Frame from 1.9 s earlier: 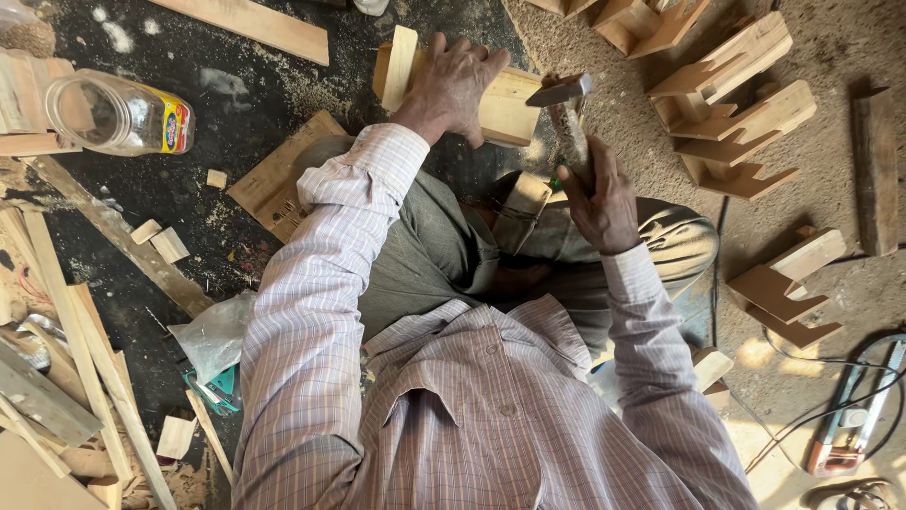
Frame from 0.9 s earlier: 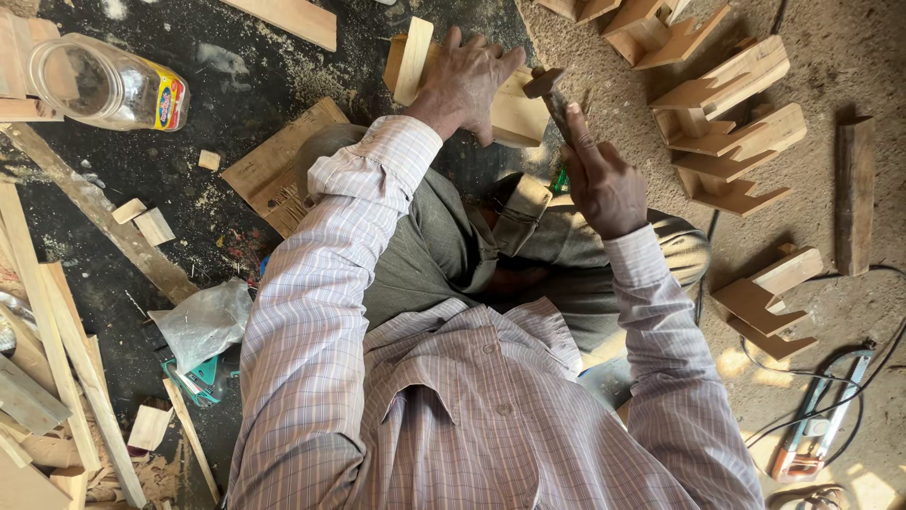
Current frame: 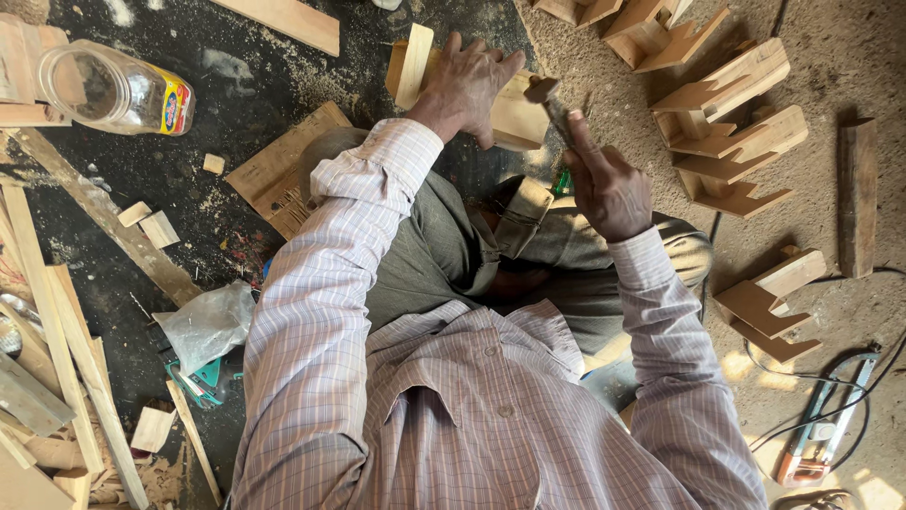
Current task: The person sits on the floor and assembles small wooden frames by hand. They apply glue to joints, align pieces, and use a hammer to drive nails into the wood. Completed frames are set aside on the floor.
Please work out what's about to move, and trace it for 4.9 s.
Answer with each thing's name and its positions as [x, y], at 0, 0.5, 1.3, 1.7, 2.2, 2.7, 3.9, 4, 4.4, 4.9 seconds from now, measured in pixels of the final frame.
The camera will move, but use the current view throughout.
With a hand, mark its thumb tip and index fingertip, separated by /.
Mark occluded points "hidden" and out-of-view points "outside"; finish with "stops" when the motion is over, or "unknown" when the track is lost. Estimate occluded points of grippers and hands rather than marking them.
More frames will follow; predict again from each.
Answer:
hammer with wooden handle: [558, 116] [591, 102] [591, 97] [594, 93] [641, 98] [569, 93] [567, 88] [603, 88] [628, 106] [575, 136]
wooden frame with notched sides: [476, 91] [478, 90] [478, 85] [477, 84] [476, 84] [475, 80] [474, 76] [475, 76] [467, 59] [542, 96]
left hand: [480, 150]/[516, 51] [479, 147]/[515, 54] [479, 143]/[512, 51] [480, 141]/[514, 44] [479, 141]/[516, 45] [481, 138]/[520, 38] [485, 142]/[518, 37] [481, 138]/[513, 39] [476, 115]/[499, 26] [453, 155]/[506, 2]
right hand: [570, 159]/[580, 120] [598, 141]/[618, 102] [599, 138]/[616, 101] [602, 131]/[619, 94] [633, 147]/[662, 108] [581, 142]/[575, 108] [572, 137]/[582, 98] [601, 128]/[621, 86] [620, 138]/[649, 104] [564, 133]/[581, 114]

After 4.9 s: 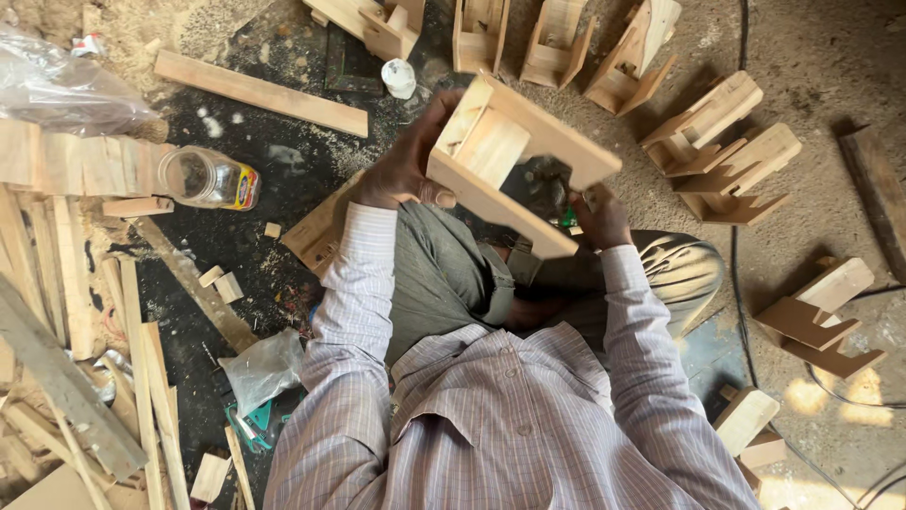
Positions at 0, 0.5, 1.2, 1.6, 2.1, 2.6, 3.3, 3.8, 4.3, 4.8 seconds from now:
hammer with wooden handle: [578, 191] [592, 208] stops
wooden frame with notched sides: [512, 159] [531, 244] [610, 310] [640, 342] [689, 377] [882, 499] [816, 458] [832, 466] stops
wooden frame with notched sides: [817, 316] [817, 316] [817, 316] [817, 316] [817, 316] [817, 316] [817, 316] [822, 320] [860, 322] [608, 181]
small T-shaped wooden block: hidden hidden hidden hidden hidden hidden hidden hidden [854, 329] [618, 203]
left hand: [442, 208]/[475, 97] [459, 248]/[501, 182] [592, 257]/[619, 281] [640, 288]/[652, 325] [653, 314]/[625, 329] [606, 277]/[595, 283] [578, 263]/[573, 272] [575, 266]/[569, 272] [593, 282]/[588, 290] [523, 228]/[518, 223]
right hand: [566, 190]/[579, 172] [573, 306]/[578, 253] [646, 364]/[718, 334] [697, 391]/[756, 374] [740, 421]/[793, 412] outside [829, 498]/outside [843, 333]/[858, 342] [888, 388]/[877, 389] [675, 201]/[680, 215]

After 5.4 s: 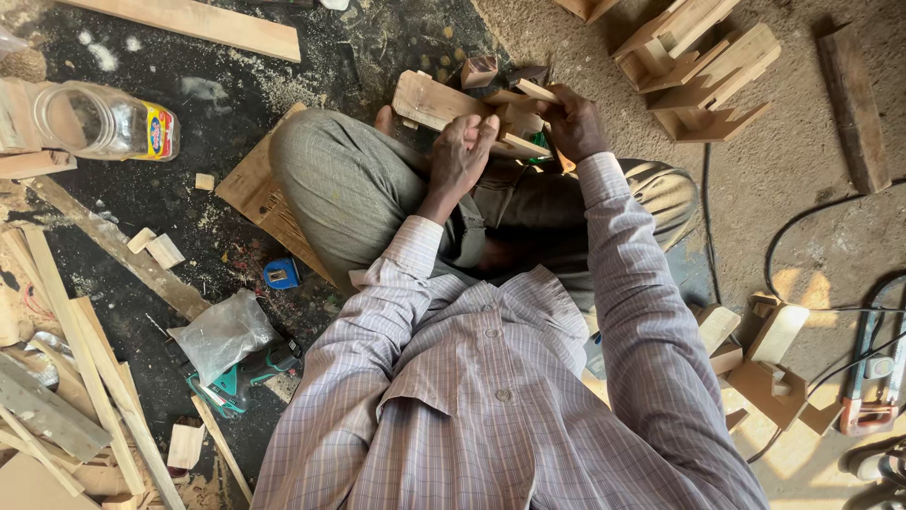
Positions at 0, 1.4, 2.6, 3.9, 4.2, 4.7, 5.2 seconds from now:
small T-shaped wooden block: [515, 120] [460, 139] [365, 136] [374, 135] [376, 131] [404, 160] [442, 191]
left hand: [495, 124]/[484, 123] [457, 161]/[452, 113] [368, 165]/[366, 110] [380, 167]/[366, 107] [394, 169]/[360, 97] [432, 199]/[374, 121] [464, 230]/[414, 150]
right hand: [534, 102]/[536, 92] [472, 192]/[506, 149] [341, 26]/outside [357, 26]/[360, 8] [408, 35]/[400, 5] [450, 190]/[435, 151] [484, 221]/[466, 196]

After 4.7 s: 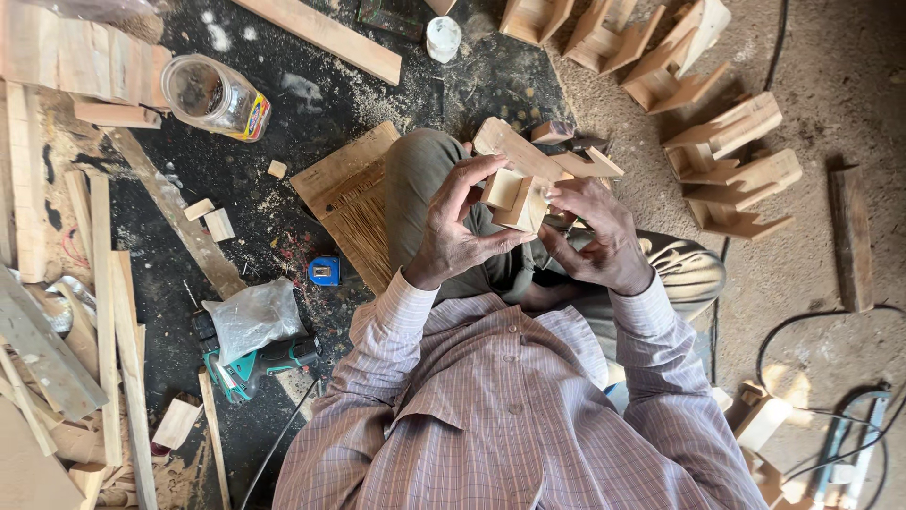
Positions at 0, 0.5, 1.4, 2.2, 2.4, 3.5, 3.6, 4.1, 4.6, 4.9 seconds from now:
small T-shaped wooden block: [517, 198] [550, 233] [560, 243] [553, 266] [556, 271] [547, 251] [546, 251] [495, 224] [360, 196] [351, 184]
left hand: [530, 237]/[503, 160] [556, 270]/[539, 194] [559, 280]/[549, 202] [561, 296]/[548, 251] [563, 300]/[553, 255] [539, 275]/[541, 216] [539, 277]/[541, 213] [508, 250]/[484, 187] [376, 217]/[326, 165] [364, 205]/[325, 166]
right hand: [543, 232]/[551, 198] [570, 266]/[576, 243] [568, 311]/[596, 262] [572, 293]/[585, 272] [567, 301]/[590, 283] [567, 270]/[592, 242] [556, 283]/[571, 264] [562, 215]/[596, 169] [454, 76]/[465, 41] [438, 69]/[445, 40]

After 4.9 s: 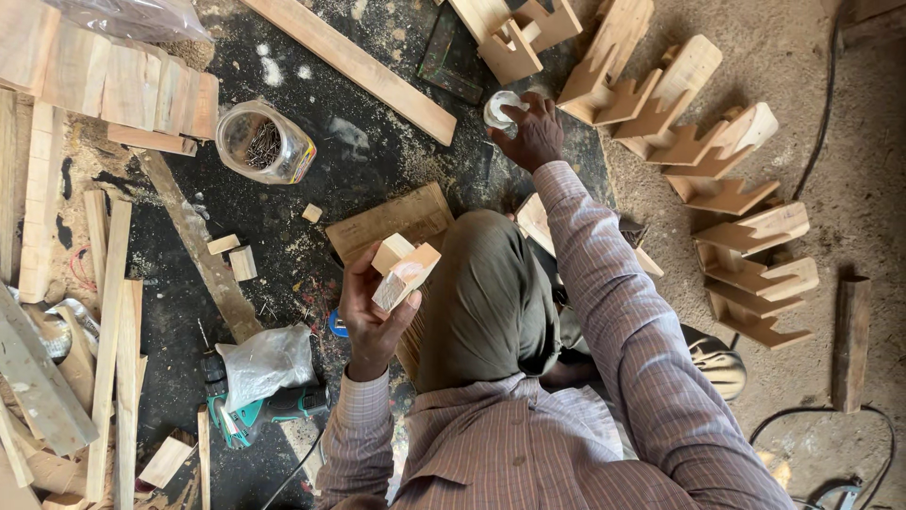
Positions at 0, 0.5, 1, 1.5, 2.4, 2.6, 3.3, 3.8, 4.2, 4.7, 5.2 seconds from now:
small T-shaped wooden block: [403, 271] [405, 260] [411, 263] [454, 259] [535, 350] [541, 351] [555, 365] [561, 376] [557, 372] [555, 364] [517, 347]
left hand: [415, 295]/[379, 248] [414, 283]/[381, 239] [419, 287]/[387, 239] [457, 284]/[422, 228] [530, 381]/[504, 313] [537, 382]/[514, 314] [544, 394]/[537, 327] [545, 404]/[548, 335] [542, 402]/[544, 334] [542, 397]/[537, 321] [516, 374]/[499, 309]
right hand: [489, 134]/[501, 107] [486, 136]/[500, 114] [495, 136]/[511, 114] [549, 260]/[560, 212] [544, 401]/[580, 381] [540, 422]/[587, 388] [567, 426]/[605, 401] [587, 401]/[592, 409] [585, 404]/[606, 400] [594, 374]/[634, 355] [583, 327]/[609, 294]

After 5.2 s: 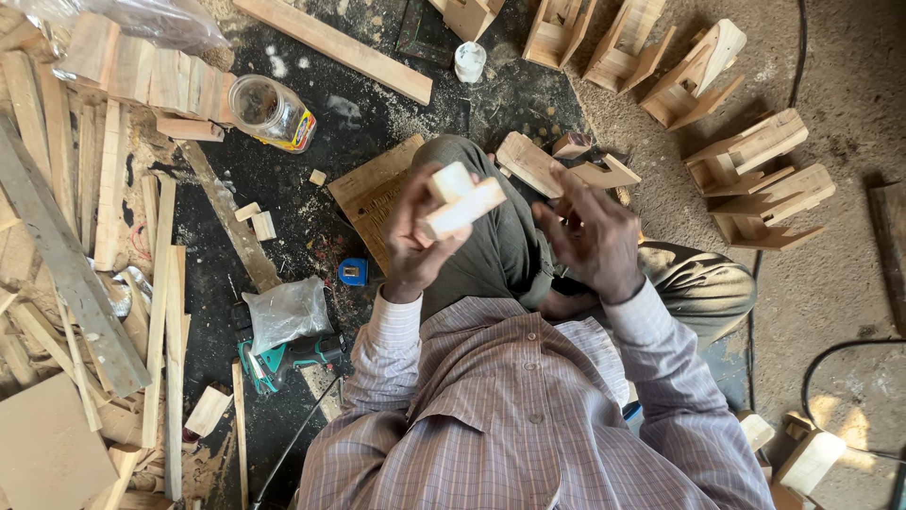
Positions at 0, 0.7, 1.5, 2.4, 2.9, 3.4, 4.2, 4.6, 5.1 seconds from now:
small T-shaped wooden block: [459, 200] [368, 194] [370, 184] [404, 172] [442, 202] [466, 216] [488, 219] [497, 217] [512, 215]
left hand: [462, 227]/[436, 165] [385, 202]/[342, 170] [384, 195]/[345, 165] [416, 185]/[377, 147] [454, 227]/[412, 168] [479, 243]/[434, 179] [497, 245]/[462, 181] [505, 243]/[468, 178] [520, 230]/[495, 174]
right hand: [539, 207]/[557, 169] [473, 91]/[480, 65] [469, 93]/[478, 58] [471, 164]/[472, 102] [469, 239]/[484, 191] [481, 305]/[506, 238] [524, 251]/[561, 206] [508, 278]/[558, 217] [529, 248]/[572, 191]

